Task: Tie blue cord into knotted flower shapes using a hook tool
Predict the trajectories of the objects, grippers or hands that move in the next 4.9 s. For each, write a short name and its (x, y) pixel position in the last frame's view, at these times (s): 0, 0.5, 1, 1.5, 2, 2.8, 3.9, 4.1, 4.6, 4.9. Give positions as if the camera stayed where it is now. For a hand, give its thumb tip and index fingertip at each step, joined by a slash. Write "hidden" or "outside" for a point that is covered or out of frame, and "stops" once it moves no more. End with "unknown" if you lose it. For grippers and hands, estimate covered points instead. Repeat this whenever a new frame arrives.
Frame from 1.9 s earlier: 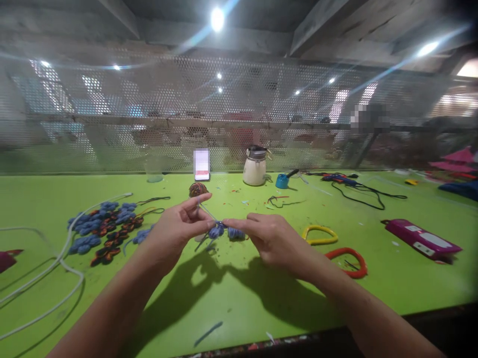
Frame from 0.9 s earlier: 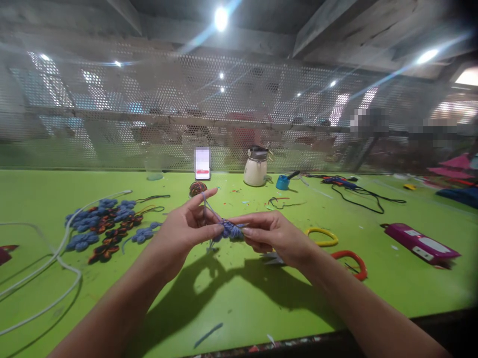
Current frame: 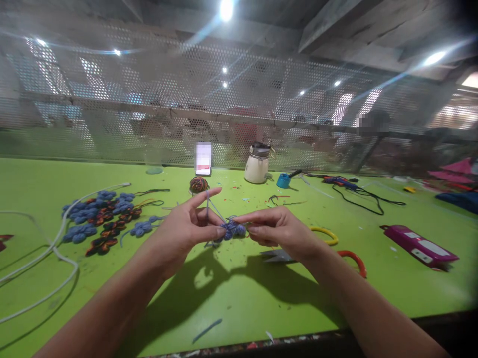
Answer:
crochet hook: (243, 224) (244, 222) (241, 222) (242, 222) (245, 229) (253, 218) (247, 221) (243, 218) (242, 225) (245, 227)
left hand: (231, 229)/(219, 190) (230, 223)/(217, 188) (232, 224)/(222, 191) (234, 225)/(225, 193) (225, 222)/(234, 196) (230, 217)/(208, 186) (230, 219)/(217, 190) (229, 218)/(220, 192) (232, 225)/(230, 196) (234, 223)/(233, 194)
right hand: (248, 232)/(231, 223) (248, 231)/(231, 221) (244, 230)/(228, 219) (243, 227)/(228, 218) (234, 223)/(227, 216) (253, 222)/(237, 216) (246, 230)/(235, 219) (242, 223)/(231, 212) (235, 229)/(222, 219) (236, 219)/(226, 204)

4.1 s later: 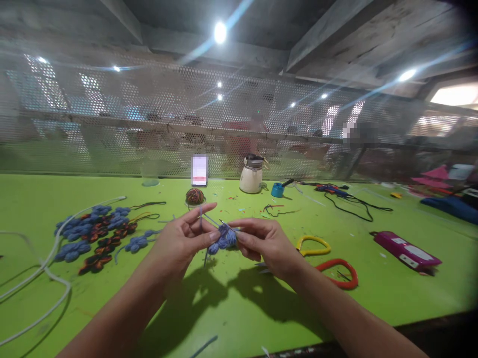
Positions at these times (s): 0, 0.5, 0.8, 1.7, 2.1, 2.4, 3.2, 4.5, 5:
crochet hook: (238, 231) (236, 237) (239, 239) (245, 235) (241, 242) (242, 242) (240, 247) (238, 238) (237, 231)
left hand: (224, 231)/(215, 205) (227, 237)/(225, 208) (229, 236)/(227, 207) (226, 234)/(220, 213) (230, 236)/(222, 217) (228, 239)/(221, 216) (227, 243)/(228, 218) (220, 228)/(214, 204) (226, 238)/(229, 228)
right hand: (237, 236)/(225, 225) (230, 241)/(218, 232) (231, 232)/(222, 216) (246, 238)/(228, 234) (252, 243)/(228, 241) (253, 245)/(228, 240) (257, 251)/(226, 247) (244, 247)/(222, 236) (237, 237)/(222, 226)

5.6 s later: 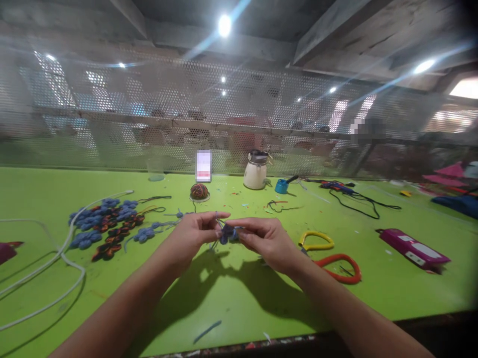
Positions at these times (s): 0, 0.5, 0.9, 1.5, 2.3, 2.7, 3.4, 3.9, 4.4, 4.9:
crochet hook: (239, 229) (239, 227) (237, 229) (241, 230) (251, 223) (249, 223) (238, 224) (241, 233) (239, 224) (232, 227)
left hand: (228, 234)/(232, 217) (224, 223)/(227, 209) (231, 230)/(227, 205) (232, 220)/(222, 196) (230, 222)/(218, 196) (228, 221)/(220, 197) (233, 228)/(229, 206) (229, 226)/(232, 202) (227, 226)/(221, 206) (229, 226)/(224, 208)
right hand: (236, 236)/(223, 227) (234, 230)/(224, 221) (234, 234)/(223, 226) (236, 223)/(231, 219) (249, 225)/(237, 222) (248, 227)/(236, 224) (236, 229)/(223, 215) (234, 223)/(227, 215) (237, 226)/(227, 213) (252, 231)/(229, 226)

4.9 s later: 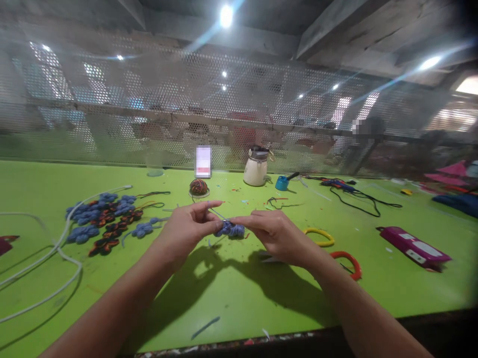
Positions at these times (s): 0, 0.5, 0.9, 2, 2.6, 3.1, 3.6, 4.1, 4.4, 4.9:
crochet hook: (232, 223) (232, 228) (236, 232) (236, 233) (236, 237) (236, 234) (237, 234) (240, 224) (246, 223) (249, 228)
left hand: (229, 222)/(223, 203) (226, 226)/(223, 206) (225, 229)/(228, 209) (225, 230)/(222, 206) (224, 232)/(228, 209) (223, 231)/(224, 207) (225, 232)/(225, 207) (238, 229)/(218, 196) (236, 230)/(217, 197) (232, 228)/(223, 202)
right hand: (252, 228)/(228, 222) (261, 233)/(230, 227) (258, 237)/(232, 230) (259, 238)/(229, 229) (255, 243)/(232, 235) (257, 241)/(231, 233) (257, 242)/(230, 233) (251, 228)/(230, 220) (251, 226)/(233, 220) (256, 231)/(234, 226)

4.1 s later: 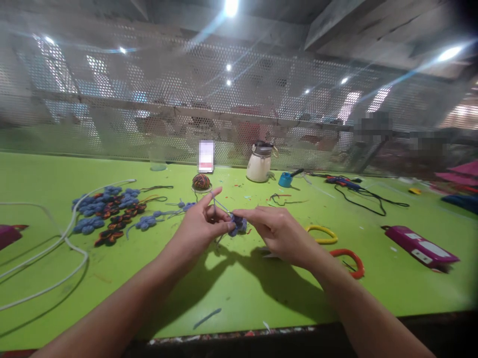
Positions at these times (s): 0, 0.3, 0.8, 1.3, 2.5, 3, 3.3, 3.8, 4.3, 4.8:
blue yarn flower: (237, 225) (237, 224) (234, 224) (236, 224) (238, 223) (230, 221) (228, 220) (228, 222) (230, 221) (231, 219)
crochet hook: (242, 219) (248, 218) (251, 223) (246, 230) (239, 235) (240, 229) (240, 219) (234, 218) (242, 218) (242, 214)
left hand: (241, 224)/(220, 191) (238, 225)/(219, 192) (234, 222)/(225, 197) (236, 225)/(227, 199) (226, 228)/(234, 210) (223, 212)/(213, 177) (231, 213)/(211, 189) (222, 211)/(214, 189) (226, 215)/(227, 203) (229, 213)/(230, 203)
right hand: (254, 224)/(233, 215) (253, 222)/(235, 215) (258, 226)/(237, 221) (267, 233)/(238, 228) (251, 239)/(238, 233) (231, 219)/(225, 215) (238, 221)/(227, 214) (255, 227)/(226, 214) (245, 226)/(227, 215) (240, 220)/(227, 208)

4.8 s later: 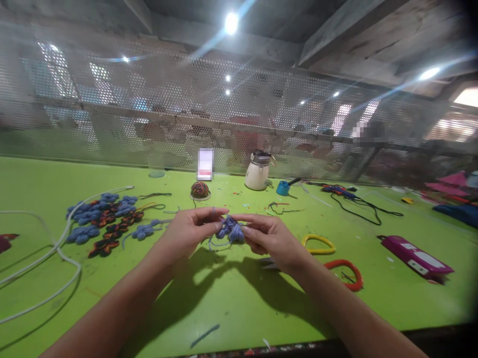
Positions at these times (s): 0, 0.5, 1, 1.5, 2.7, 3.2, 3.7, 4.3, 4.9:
crochet hook: (241, 224) (241, 227) (240, 229) (241, 238) (251, 226) (251, 225) (241, 228) (243, 227) (240, 231)
left hand: (229, 223)/(230, 212) (231, 230)/(229, 208) (230, 235)/(230, 210) (230, 227)/(231, 205) (231, 226)/(220, 196) (228, 225)/(222, 199) (231, 228)/(231, 206) (234, 230)/(230, 200) (235, 225)/(224, 200)
right hand: (240, 230)/(227, 218) (238, 232)/(226, 223) (237, 234)/(226, 225) (233, 226)/(230, 225) (248, 227)/(239, 224) (248, 230)/(240, 227) (239, 229)/(234, 229) (238, 230)/(228, 219) (237, 224)/(232, 218)

